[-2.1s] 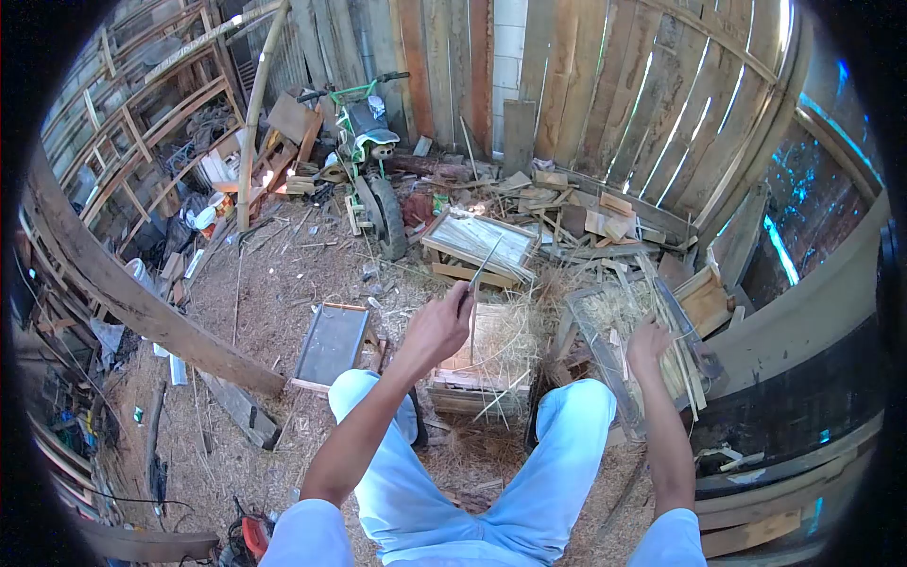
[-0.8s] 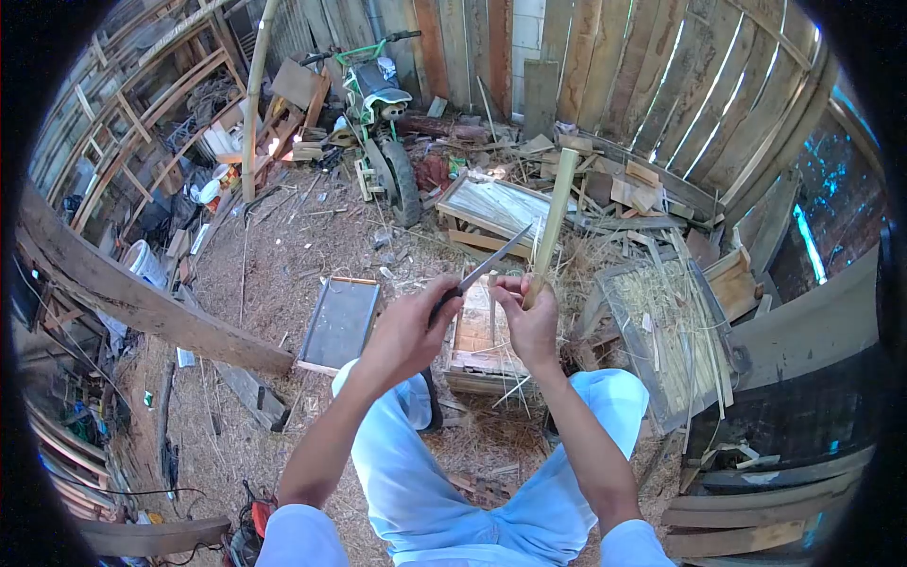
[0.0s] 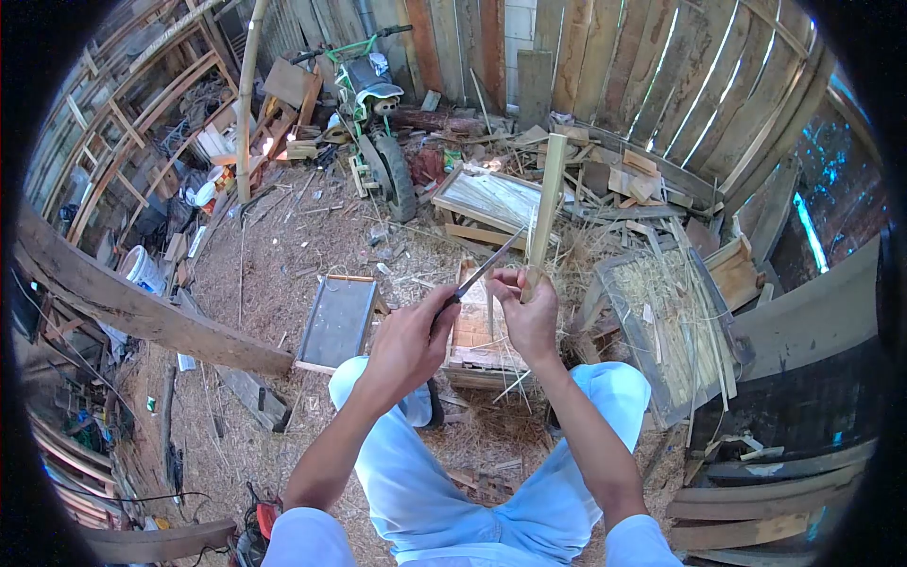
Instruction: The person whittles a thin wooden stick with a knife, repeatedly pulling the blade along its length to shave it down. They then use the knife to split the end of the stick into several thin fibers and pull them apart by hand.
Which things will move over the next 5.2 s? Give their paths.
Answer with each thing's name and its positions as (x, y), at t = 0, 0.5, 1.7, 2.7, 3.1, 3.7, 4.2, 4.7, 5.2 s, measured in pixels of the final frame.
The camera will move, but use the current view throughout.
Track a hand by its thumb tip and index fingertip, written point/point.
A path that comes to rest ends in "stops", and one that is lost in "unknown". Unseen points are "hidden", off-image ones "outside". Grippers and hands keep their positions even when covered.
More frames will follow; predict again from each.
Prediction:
knife with dark handle: (475, 278) (474, 276) (479, 275) (474, 284) (481, 285) (491, 274) (539, 256) (537, 259) (555, 269)
wide flat bamboo slat: (546, 215) (543, 214) (540, 212) (632, 179) (526, 244) (584, 224) (644, 303) stops
thin bamboo stick: (490, 308) (492, 308) (494, 307) (481, 321) (484, 323) (499, 308) (527, 297) (511, 299) (506, 306)
left hand: (457, 309)/(454, 290) (456, 311)/(450, 293) (459, 309)/(456, 293) (452, 304)/(459, 290) (455, 305)/(459, 291) (476, 290)/(477, 281) (536, 265)/(540, 266) (494, 280)/(495, 252) (484, 243)/(500, 233)
right hand: (494, 277)/(511, 282) (495, 277)/(513, 282) (499, 275)/(511, 271) (585, 311)/(581, 290) (573, 314)/(571, 306) (600, 291)/(602, 295) (658, 314)/(668, 306) (538, 277)/(534, 289) (552, 279)/(568, 281)

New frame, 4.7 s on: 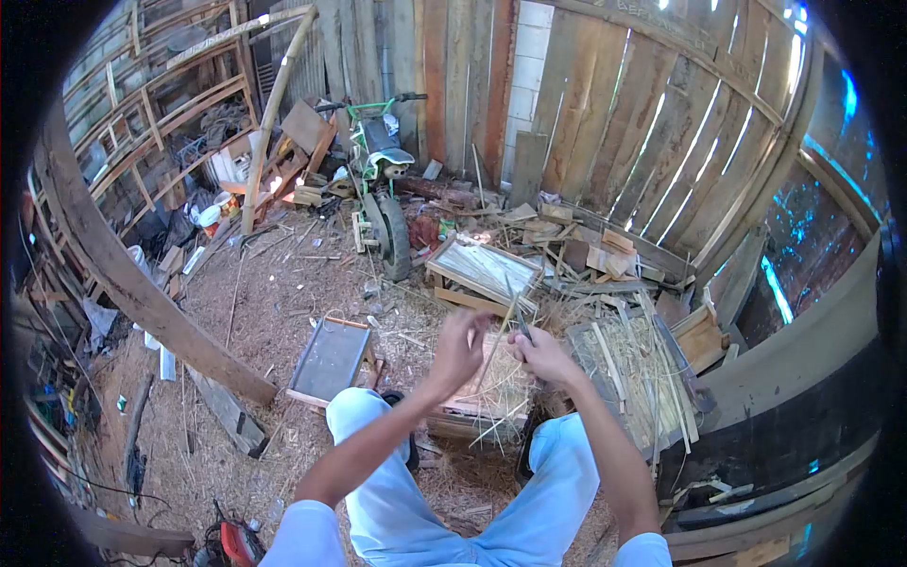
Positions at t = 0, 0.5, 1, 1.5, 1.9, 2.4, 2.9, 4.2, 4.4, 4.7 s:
knife with dark handle: (519, 315) (533, 323) (513, 332) (495, 362) (508, 364) (497, 375) hidden (483, 406) (495, 385) (502, 325)
thin bamboo stick: (496, 344) (493, 348) (491, 345) (481, 345) (484, 350) (486, 351) (493, 361) (459, 342) (454, 335) (456, 326)
left hand: (484, 328)/(486, 307) (477, 298)/(490, 292) (476, 309)/(482, 309) (477, 329)/(486, 322) (491, 314)/(490, 307) (491, 321)/(492, 321) (507, 333)/(506, 332) (460, 314)/(462, 305) (456, 309)/(456, 299) (465, 307)/(467, 303)
right hand: (519, 329)/(514, 340) (529, 330)/(542, 333) (522, 341)/(532, 349) (496, 370)/(507, 373) (506, 367)/(514, 368) (500, 379)/(509, 381) (507, 393)/(511, 397) (483, 421)/(492, 422) (490, 386)/(499, 387) (505, 335)/(496, 335)

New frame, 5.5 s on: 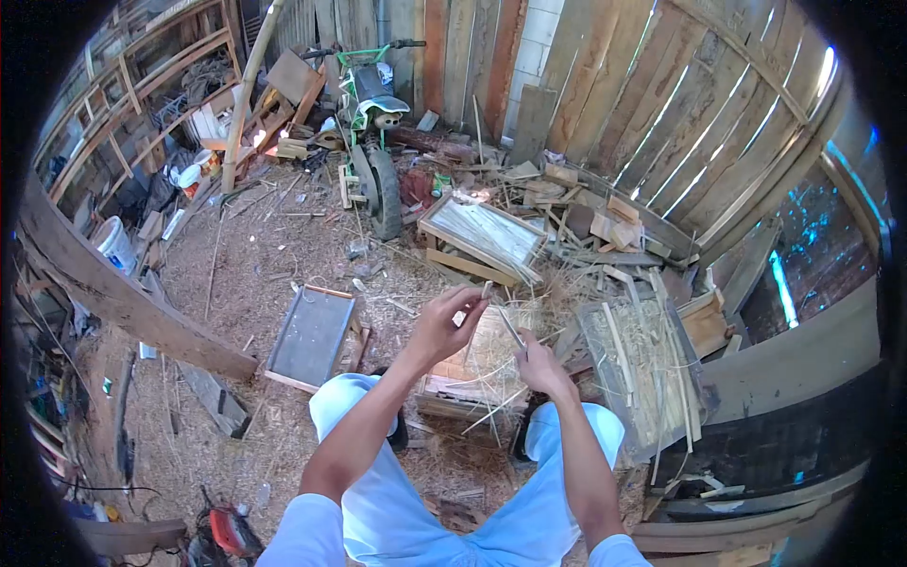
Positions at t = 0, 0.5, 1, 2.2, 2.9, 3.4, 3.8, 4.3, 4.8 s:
knife with dark handle: (516, 336) (506, 304) (509, 313) (496, 328) (496, 328) (513, 336) (526, 357) (527, 340) (514, 307)
thin bamboo stick: (476, 320) (464, 340) (472, 349) (482, 345) (484, 344) (510, 352) (521, 370) (523, 355) (503, 328)
left hand: (483, 304)/(485, 292) (479, 327)/(481, 314) (480, 341)/(480, 327) (489, 343)/(487, 329) (490, 344)/(491, 329) (501, 358)/(511, 345) (504, 379)/(523, 360) (508, 364)/(521, 348) (499, 345)/(504, 327)
right hand: (519, 347)/(523, 333) (509, 331)/(504, 305) (507, 337)/(505, 323) (505, 354)/(509, 325) (504, 360)/(510, 324) (522, 376)/(527, 341) (541, 392)/(545, 367) (532, 372)/(546, 354) (516, 342)/(526, 318)

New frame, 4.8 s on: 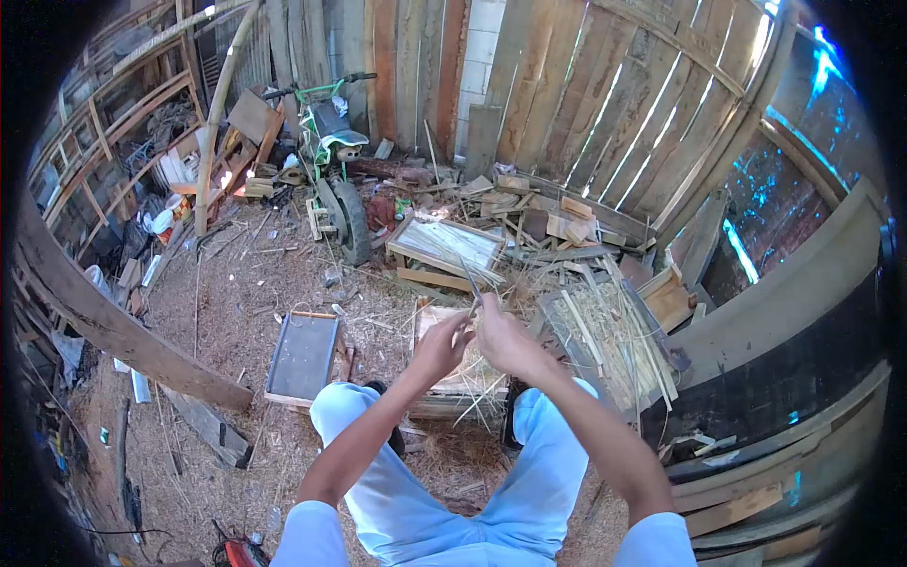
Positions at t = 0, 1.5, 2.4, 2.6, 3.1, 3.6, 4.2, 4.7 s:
knife with dark handle: (476, 293) (486, 293) (500, 305) (509, 308) (504, 319) (478, 306) (496, 315) (485, 328)
thin bamboo stick: (471, 315) (477, 317) (485, 337) (485, 338) (488, 338) (471, 330) (485, 329) (482, 337)
left hand: (470, 329)/(471, 314) (469, 325)/(479, 313) (472, 332)/(485, 319) (472, 337)/(489, 320) (474, 344)/(489, 330) (475, 335)/(481, 314) (473, 338)/(479, 327) (466, 347)/(477, 333)
right hand: (482, 322)/(488, 302) (483, 317)/(493, 302) (496, 333)/(502, 340) (506, 324)/(501, 337) (501, 333)/(507, 350) (484, 326)/(478, 309) (502, 333)/(493, 318) (495, 349)/(491, 323)

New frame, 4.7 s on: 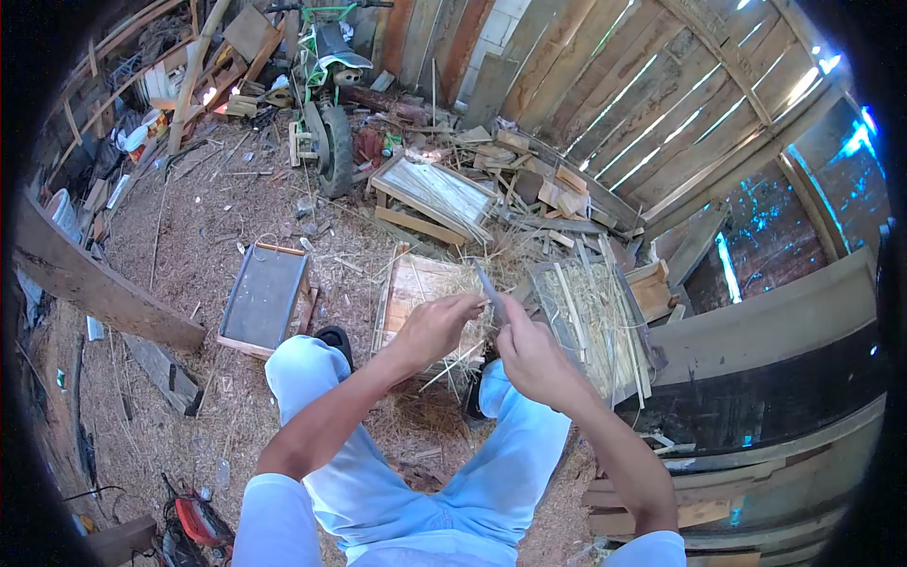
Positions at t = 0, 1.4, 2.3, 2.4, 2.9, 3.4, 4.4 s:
knife with dark handle: (496, 301) (519, 325) (492, 258) (493, 261) (499, 275) (512, 290) (474, 271)
thin bamboo stick: (480, 306) (495, 325) (479, 282) (480, 281) (481, 296) (495, 301) (451, 278)
left hand: (460, 315)/(476, 300) (482, 332)/(497, 315) (465, 290)/(483, 263) (467, 294)/(483, 265) (470, 299)/(489, 273) (480, 304)/(496, 290) (455, 266)/(454, 256)
right hand: (506, 327)/(502, 294) (508, 333)/(526, 329) (482, 285)/(496, 275) (485, 282)/(498, 275) (491, 278)/(507, 273) (504, 301)/(517, 298) (474, 279)/(489, 278)

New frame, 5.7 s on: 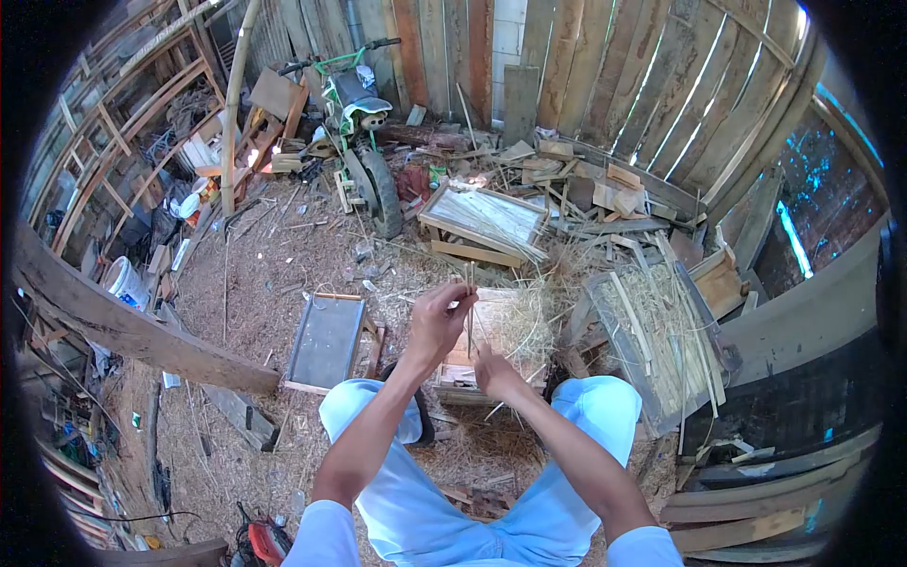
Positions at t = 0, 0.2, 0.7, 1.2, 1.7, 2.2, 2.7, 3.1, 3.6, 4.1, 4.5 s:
knife with dark handle: (479, 350) (476, 363) (476, 380) (562, 278) (632, 285) (627, 290) (560, 234) (600, 221) (562, 264) (505, 285) (486, 287)
thin bamboo stick: (469, 312) (466, 313) (464, 298) (512, 268) (595, 284) (561, 284) (511, 305) (515, 296) (540, 227) (536, 229) (519, 236)
thin bamboo sliver: hidden hidden hidden hidden (615, 270) (615, 285) (614, 300) stops
left hand: (475, 295)/(471, 288) (471, 296)/(467, 290) (468, 291)/(465, 283) (514, 248)/(513, 239) (603, 254)/(602, 250) (569, 268)/(568, 264) (513, 296)/(517, 296) (504, 302)/(508, 305) (506, 277)/(511, 277) (493, 284)/(501, 292) (479, 288)/(481, 305)
right hand: (481, 357)/(488, 353) (480, 370)/(484, 362) (487, 385)/(487, 378) (546, 314)/(558, 315) (626, 302)/(634, 297) (631, 281)/(642, 285) (538, 249)/(535, 251) (590, 222)/(580, 222) (569, 281)/(571, 273) (515, 294)/(522, 289) (496, 291)/(502, 288)

